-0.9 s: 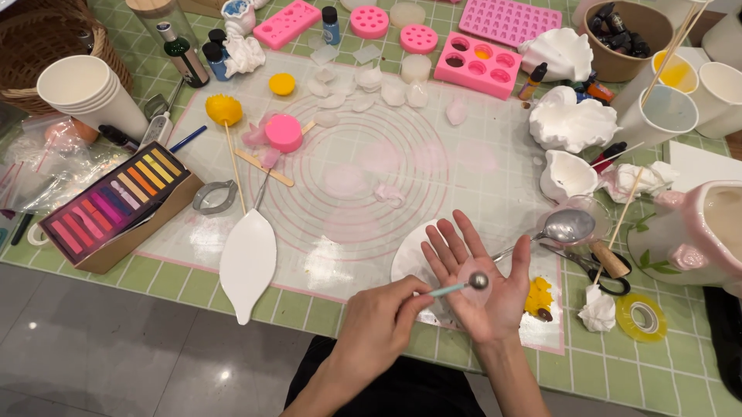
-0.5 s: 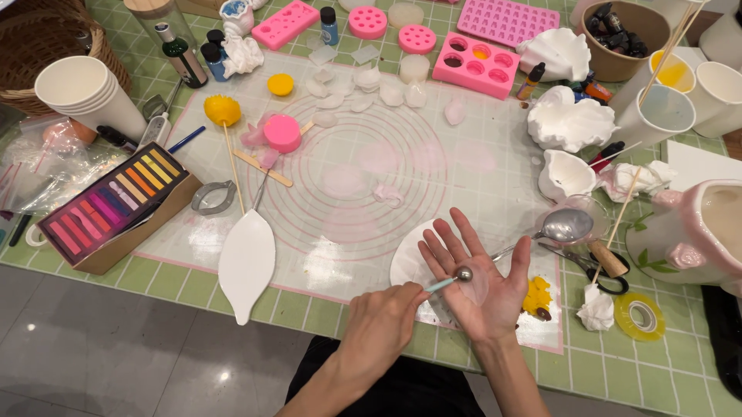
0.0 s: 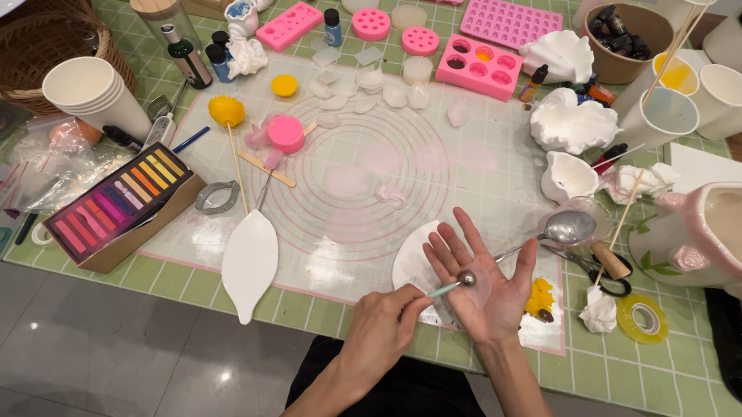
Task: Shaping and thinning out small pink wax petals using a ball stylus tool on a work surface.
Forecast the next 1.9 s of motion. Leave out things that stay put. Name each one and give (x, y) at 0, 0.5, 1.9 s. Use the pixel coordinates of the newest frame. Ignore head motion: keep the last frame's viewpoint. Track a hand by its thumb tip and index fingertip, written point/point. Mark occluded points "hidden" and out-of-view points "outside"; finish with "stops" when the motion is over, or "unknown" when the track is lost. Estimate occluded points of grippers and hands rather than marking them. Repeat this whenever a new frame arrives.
left hand: (427, 299)/(421, 301) (432, 311)/(420, 310) (433, 282)/(426, 298)

